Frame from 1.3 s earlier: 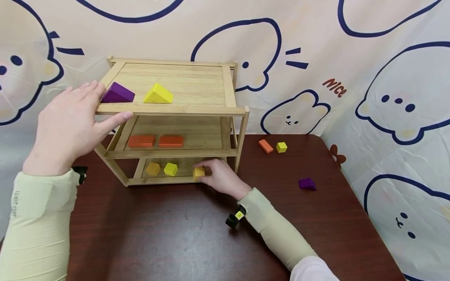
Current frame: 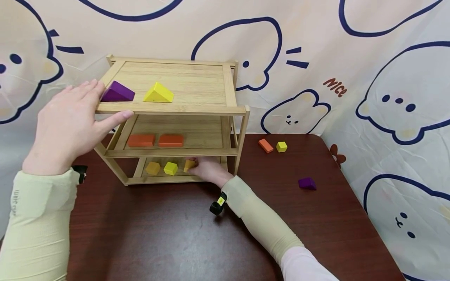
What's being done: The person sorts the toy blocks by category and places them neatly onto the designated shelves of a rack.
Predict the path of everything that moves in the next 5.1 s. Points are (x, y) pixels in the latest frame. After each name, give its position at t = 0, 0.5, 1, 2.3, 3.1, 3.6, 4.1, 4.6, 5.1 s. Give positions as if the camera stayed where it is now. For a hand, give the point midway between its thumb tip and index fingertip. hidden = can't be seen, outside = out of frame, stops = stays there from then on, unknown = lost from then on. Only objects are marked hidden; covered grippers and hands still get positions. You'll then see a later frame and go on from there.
right hand: (181, 166) (180, 167) (179, 167) (180, 165) (183, 161) (187, 170) (192, 177) (203, 181) (214, 182)

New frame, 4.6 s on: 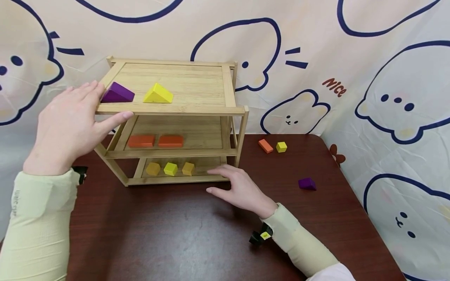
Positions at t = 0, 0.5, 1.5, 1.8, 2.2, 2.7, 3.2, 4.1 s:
right hand: (203, 182) (213, 182) (261, 162) (270, 158) (284, 153) (295, 154) (297, 161) (299, 178)

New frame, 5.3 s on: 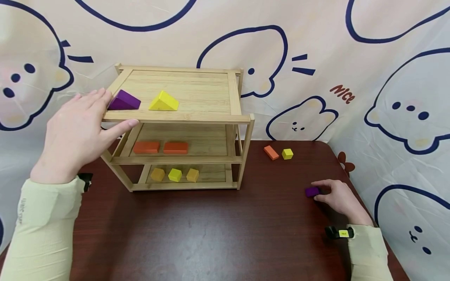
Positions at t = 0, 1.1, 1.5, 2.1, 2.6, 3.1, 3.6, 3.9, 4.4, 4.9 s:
purple triangular block: (313, 191) (311, 189) (308, 187) (303, 185) (297, 184) (288, 184) (270, 187) (265, 186) (260, 186) (256, 184)
right hand: (308, 191) (308, 188) (304, 187) (300, 184) (293, 183) (284, 184) (265, 187) (261, 186) (255, 186) (251, 184)

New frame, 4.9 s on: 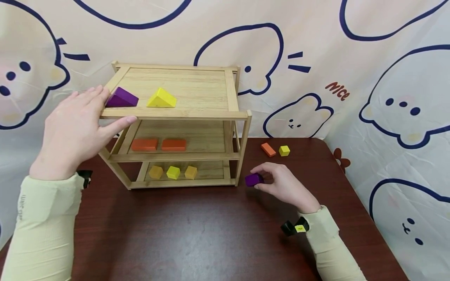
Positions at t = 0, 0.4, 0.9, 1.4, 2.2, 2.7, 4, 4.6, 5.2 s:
purple triangular block: (254, 180) (252, 178) (249, 178) (244, 175) (230, 174) (219, 174) (193, 159) (189, 129) (189, 101)
right hand: (249, 180) (248, 180) (243, 179) (239, 177) (226, 175) (215, 176) (188, 161) (184, 129) (185, 101)

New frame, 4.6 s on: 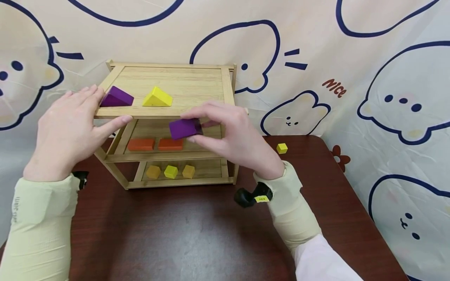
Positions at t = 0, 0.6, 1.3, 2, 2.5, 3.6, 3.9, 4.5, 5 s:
purple triangular block: (185, 128) (185, 100) (187, 87) (191, 93) (192, 98) stops
right hand: (180, 129) (181, 100) (183, 86) (184, 91) (183, 95) (183, 89) (181, 87) (184, 89) (183, 110)

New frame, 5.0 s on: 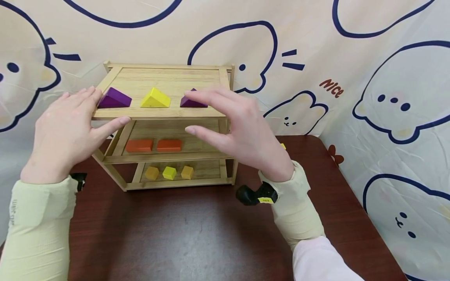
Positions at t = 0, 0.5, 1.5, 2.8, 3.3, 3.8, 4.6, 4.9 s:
right hand: (181, 113) (184, 137) (194, 160) (234, 153) (247, 147) (256, 143) (265, 134) (264, 132)

